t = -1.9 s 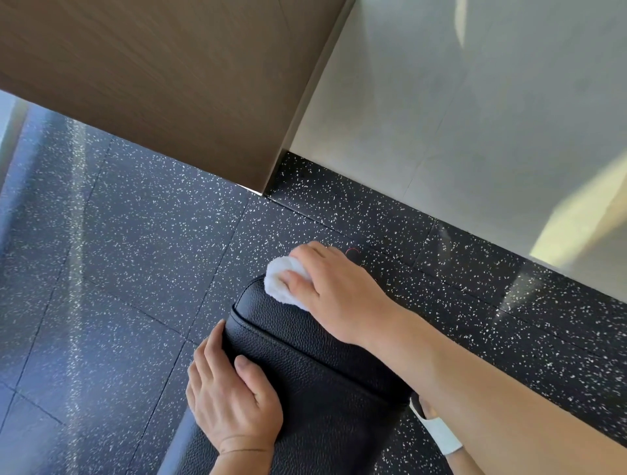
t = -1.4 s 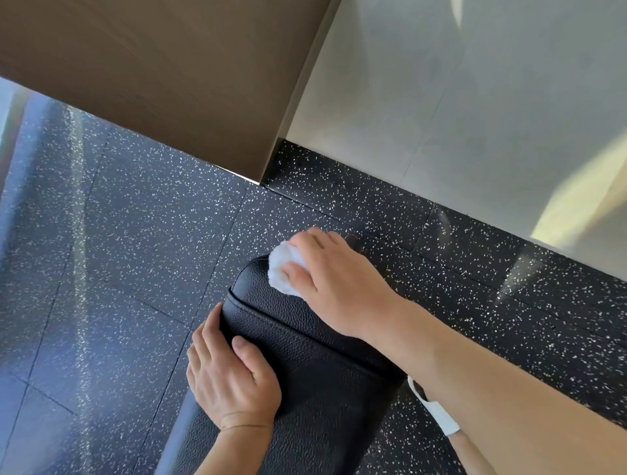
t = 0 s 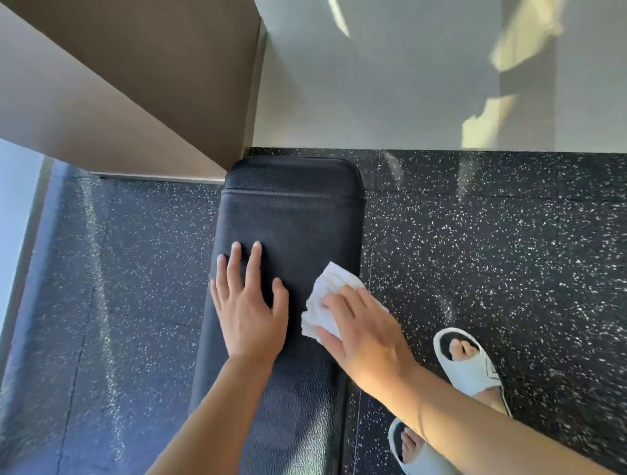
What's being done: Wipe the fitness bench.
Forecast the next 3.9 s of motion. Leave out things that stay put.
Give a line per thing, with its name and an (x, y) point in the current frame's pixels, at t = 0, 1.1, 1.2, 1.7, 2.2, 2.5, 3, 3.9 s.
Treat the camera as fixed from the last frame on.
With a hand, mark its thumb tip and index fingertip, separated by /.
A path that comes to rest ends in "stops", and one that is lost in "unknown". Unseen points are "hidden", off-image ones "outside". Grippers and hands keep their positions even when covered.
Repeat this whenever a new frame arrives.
white tissue paper: (333, 302) (360, 191) (359, 193) (345, 337) (337, 454) (341, 394) outside outside
left hand: (275, 282)/(255, 246) (277, 295)/(256, 259) (276, 295)/(256, 259) (278, 293)/(261, 256) (290, 436)/(286, 387) outside/(284, 436) outside/(282, 436) outside/(283, 441)
right hand: (318, 320)/(332, 310) (362, 181)/(367, 180) (360, 185)/(366, 182) (332, 336)/(347, 329) (328, 465)/(343, 442) (334, 391)/(344, 380) outside outside

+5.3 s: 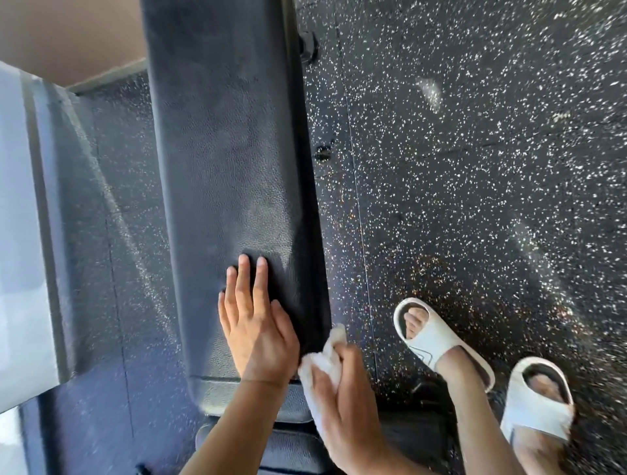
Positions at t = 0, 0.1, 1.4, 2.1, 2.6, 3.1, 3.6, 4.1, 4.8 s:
white tissue paper: (323, 367) (321, 363) (250, 159) (184, 207) (179, 123) (202, 336) (232, 333) (189, 262) (174, 340)
left hand: (270, 302)/(257, 262) (269, 302)/(256, 261) (272, 302)/(257, 261) (281, 303)/(257, 261) (280, 302)/(259, 260) (239, 394)/(227, 382) (225, 408)/(202, 406) (220, 416)/(192, 415) (228, 410)/(207, 405)
right hand: (313, 367)/(319, 357) (313, 361)/(318, 356) (224, 183)/(231, 164) (174, 240)/(178, 225) (171, 151)/(172, 134) (210, 373)/(200, 359) (240, 370)/(236, 346) (195, 283)/(195, 276) (160, 355)/(181, 336)

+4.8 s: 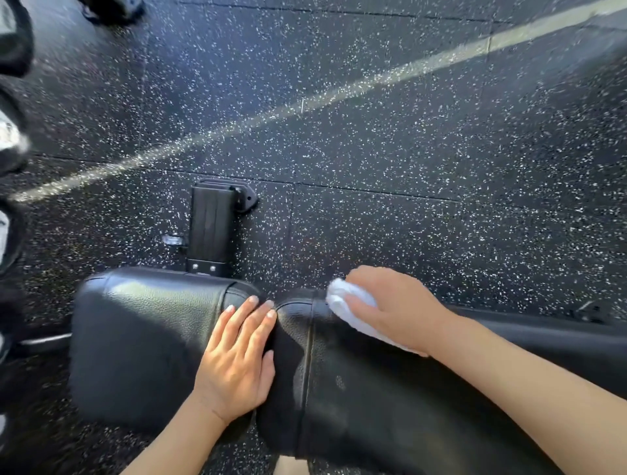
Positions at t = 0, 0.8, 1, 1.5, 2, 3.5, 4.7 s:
white tissue paper: (357, 308) (389, 308) (388, 306) (457, 316) (490, 317) outside outside
left hand: (269, 344)/(272, 308) (276, 339)/(273, 309) (297, 335)/(293, 304) (386, 332)/(382, 302) (405, 332)/(400, 304) outside outside
right hand: (346, 296)/(353, 294) (377, 293)/(393, 300) (383, 294)/(397, 301) (449, 305)/(460, 312) (470, 300)/(465, 312) outside outside

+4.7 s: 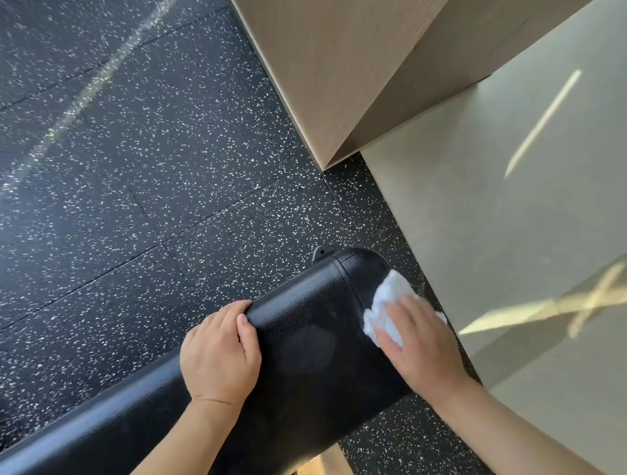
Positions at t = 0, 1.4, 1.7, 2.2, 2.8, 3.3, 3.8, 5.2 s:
white tissue paper: (394, 307) (295, 384) (258, 443) hidden hidden hidden hidden hidden
left hand: (238, 318)/(246, 306) (223, 342)/(227, 317) (135, 435)/(142, 393) unknown
right hand: (374, 318)/(386, 308) (258, 402)/(274, 402) (243, 453)/(271, 429) unknown

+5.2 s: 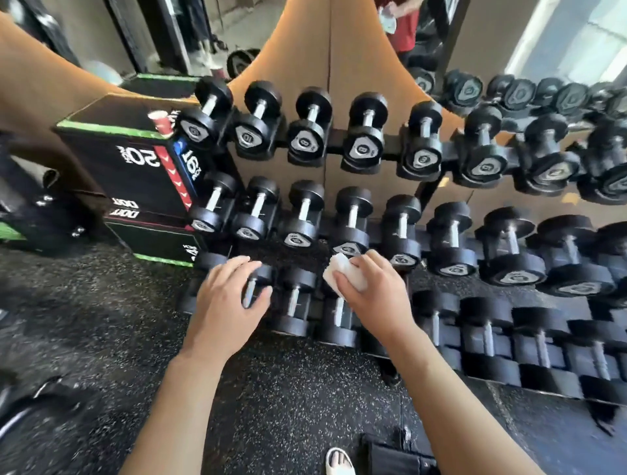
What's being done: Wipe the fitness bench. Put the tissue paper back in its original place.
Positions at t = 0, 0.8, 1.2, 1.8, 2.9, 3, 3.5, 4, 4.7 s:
white tissue paper: (345, 273) (86, 204) (14, 173) (17, 119) (68, 90) (80, 90) (113, 118) (109, 119) (117, 117)
left hand: (265, 286)/(258, 263) outside outside outside (30, 94)/(34, 90) (39, 91)/(45, 89) (69, 101)/(75, 99) (99, 114)/(104, 115) (109, 107)/(112, 104)
right hand: (338, 272)/(351, 271) (76, 202)/(96, 204) (6, 172)/(23, 174) (6, 115)/(25, 120) (62, 87)/(75, 95) (76, 87)/(87, 94) (102, 115)/(111, 118) (117, 114)/(118, 109) (129, 113)/(136, 111)

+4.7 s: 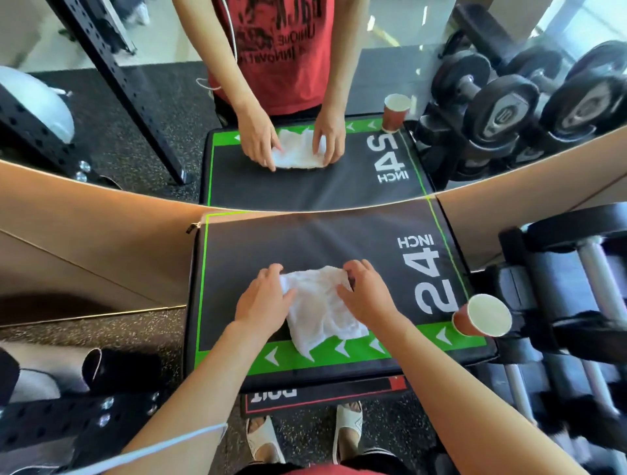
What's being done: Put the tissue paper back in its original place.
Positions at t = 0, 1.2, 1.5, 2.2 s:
white tissue paper: (319, 307) (320, 315) (296, 301) (234, 255)
left hand: (291, 288)/(281, 272) (310, 344)/(312, 310) (286, 331)/(289, 299) (224, 279)/(227, 255)
right hand: (340, 287)/(344, 273) (340, 334)/(332, 309) (313, 319)/(306, 296) (248, 271)/(246, 252)

